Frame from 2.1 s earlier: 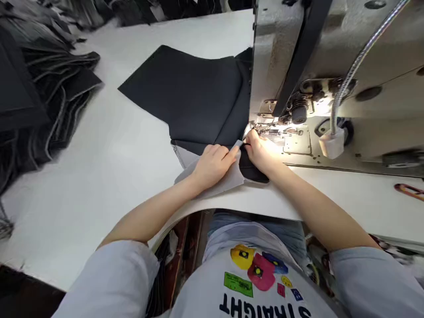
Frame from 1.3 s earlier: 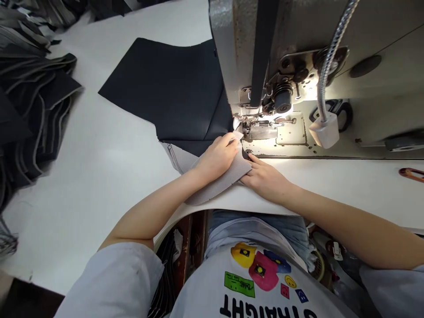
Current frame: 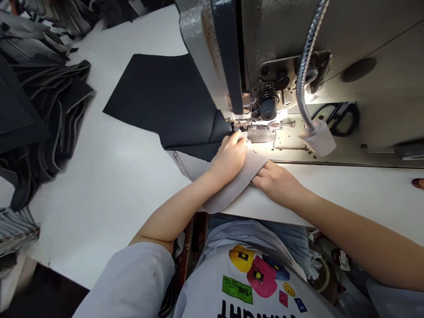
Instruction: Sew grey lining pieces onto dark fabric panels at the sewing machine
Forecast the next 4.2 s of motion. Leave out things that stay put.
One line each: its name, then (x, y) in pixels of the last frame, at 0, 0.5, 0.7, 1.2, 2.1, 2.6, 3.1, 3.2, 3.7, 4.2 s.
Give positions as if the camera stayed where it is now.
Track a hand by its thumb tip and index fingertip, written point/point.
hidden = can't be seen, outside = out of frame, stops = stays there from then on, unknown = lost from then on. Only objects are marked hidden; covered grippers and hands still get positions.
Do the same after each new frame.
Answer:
large dark fabric panel with grey backing: (174, 102) (170, 104) (169, 104) (168, 105) (170, 101) (173, 102) (176, 101) (174, 100) (172, 94) (171, 86)
curved grey lining piece: (235, 181) (236, 179) (236, 180) (233, 184) (227, 180) (221, 175) (221, 179) (218, 175) (214, 165) (208, 152)
left hand: (245, 145)/(245, 152) (245, 144)/(248, 143) (242, 144)/(246, 139) (239, 150)/(244, 137) (260, 160)/(251, 150) (252, 159)/(250, 145) (249, 152)/(252, 158) (247, 156)/(249, 159) (246, 156)/(249, 143) (242, 153)/(248, 151)
right hand: (254, 173)/(255, 183) (255, 171)/(255, 180) (256, 170)/(255, 179) (255, 172)/(255, 181) (248, 182)/(244, 184) (244, 183)/(241, 183) (239, 182)/(236, 180) (240, 181)/(236, 180) (240, 184)/(241, 183) (229, 185)/(232, 176)

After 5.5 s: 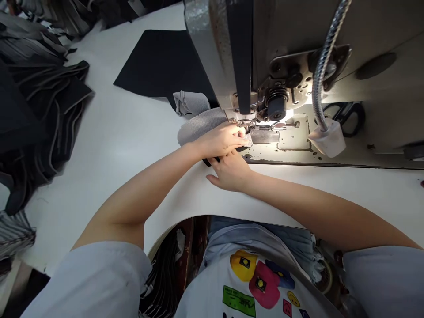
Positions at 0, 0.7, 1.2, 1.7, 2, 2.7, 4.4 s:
large dark fabric panel with grey backing: (171, 69) (168, 63) (172, 50) (171, 51) (186, 71) (158, 86) (58, 65)
curved grey lining piece: hidden (205, 125) (203, 113) (204, 114) (203, 114) (189, 172) outside
right hand: (207, 175)/(209, 154) (257, 154)/(251, 142) (254, 152)/(252, 138) (256, 151)/(253, 139) (258, 154)/(255, 144) (262, 157)/(257, 149) (247, 182)/(236, 175)

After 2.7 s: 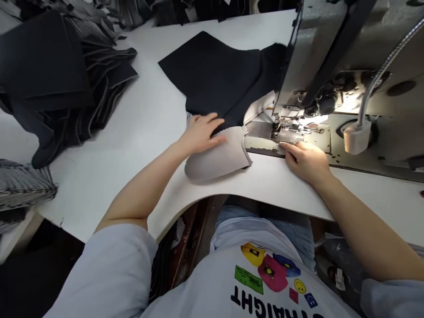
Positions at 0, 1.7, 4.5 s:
large dark fabric panel with grey backing: (219, 79) (163, 50) (211, 102)
curved grey lining piece: (220, 155) outside hidden
left hand: (226, 136)/(221, 120) (213, 125)/(218, 112) (238, 152)/(242, 150)
right hand: (288, 152)/(282, 146) (272, 170)/(262, 163) unknown

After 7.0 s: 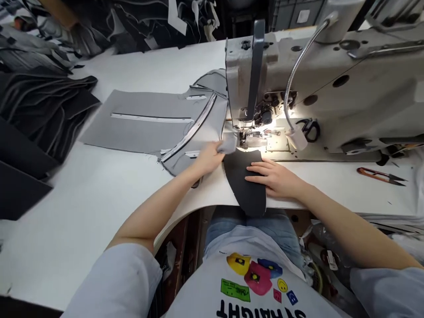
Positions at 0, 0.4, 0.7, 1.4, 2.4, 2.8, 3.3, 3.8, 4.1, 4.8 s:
large dark fabric panel with grey backing: (162, 124) (180, 115) (188, 109) (191, 109) (192, 108) stops
curved black fabric piece: (246, 180) (258, 178) (260, 177) (266, 177) (270, 180) (270, 179) (271, 179) (274, 178) stops
left hand: (221, 151)/(225, 152) (223, 162)/(229, 166) (229, 159)/(234, 160) (230, 160)/(236, 163) (236, 158)/(241, 160) (235, 158)/(242, 159) (238, 157)/(243, 159) stops
right hand: (259, 185)/(244, 180) (264, 174)/(249, 170) (266, 173)/(252, 169) (266, 168)/(253, 166) (272, 166)/(259, 165) (273, 165)/(261, 164) (275, 165)/(262, 164) stops

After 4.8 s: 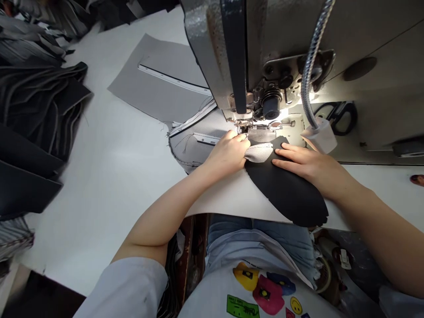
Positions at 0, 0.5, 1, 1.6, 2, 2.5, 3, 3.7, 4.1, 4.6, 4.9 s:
large dark fabric panel with grey backing: (176, 95) (178, 94) (181, 90) (183, 87) (178, 86) (176, 85) (175, 85) (177, 80) (178, 76) (177, 76) (175, 75)
curved black fabric piece: (284, 184) (270, 185) (238, 188) (229, 184) (229, 181) (231, 183) (224, 179) (219, 162) (221, 167) (213, 160) (209, 151)
left hand: (238, 154)/(243, 154) (241, 150)/(247, 151) (235, 150)/(245, 145) (241, 148)/(247, 144) (239, 159)/(252, 150) (230, 159)/(241, 143) (233, 153)/(246, 141) (237, 146)/(245, 138) (230, 143)/(238, 137) (236, 151)/(243, 139) (232, 145)/(241, 136)
right hand: (290, 166)/(272, 163) (274, 178)/(259, 177) (238, 189)/(227, 183) (227, 186)/(217, 184) (228, 186)/(215, 181) (254, 170)/(252, 172) (251, 167)/(250, 171) (248, 159)/(244, 160) (247, 157)/(246, 163) (240, 166)/(237, 167) (230, 172)/(226, 162)

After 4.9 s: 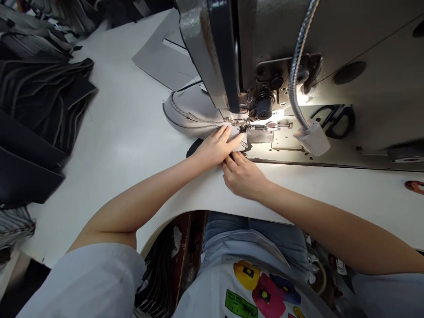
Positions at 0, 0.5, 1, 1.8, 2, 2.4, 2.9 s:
large dark fabric panel with grey backing: (176, 74) (178, 75) (177, 70) (177, 67) (178, 64) (179, 58) (178, 59)
curved black fabric piece: (207, 150) (201, 147) (200, 135) (199, 135) (200, 129) (198, 129) (211, 137)
left hand: (230, 145)/(239, 137) (230, 145)/(232, 152) (232, 137)/(235, 143) (236, 139)/(238, 138) (236, 134)/(235, 136) (236, 132)/(234, 136) (219, 129)/(216, 103)
right hand: (227, 172)/(223, 162) (212, 179)/(217, 167) (206, 173)/(211, 158) (248, 150)/(246, 136) (249, 148)/(248, 137) (250, 148)/(248, 139) (250, 152)/(248, 145)

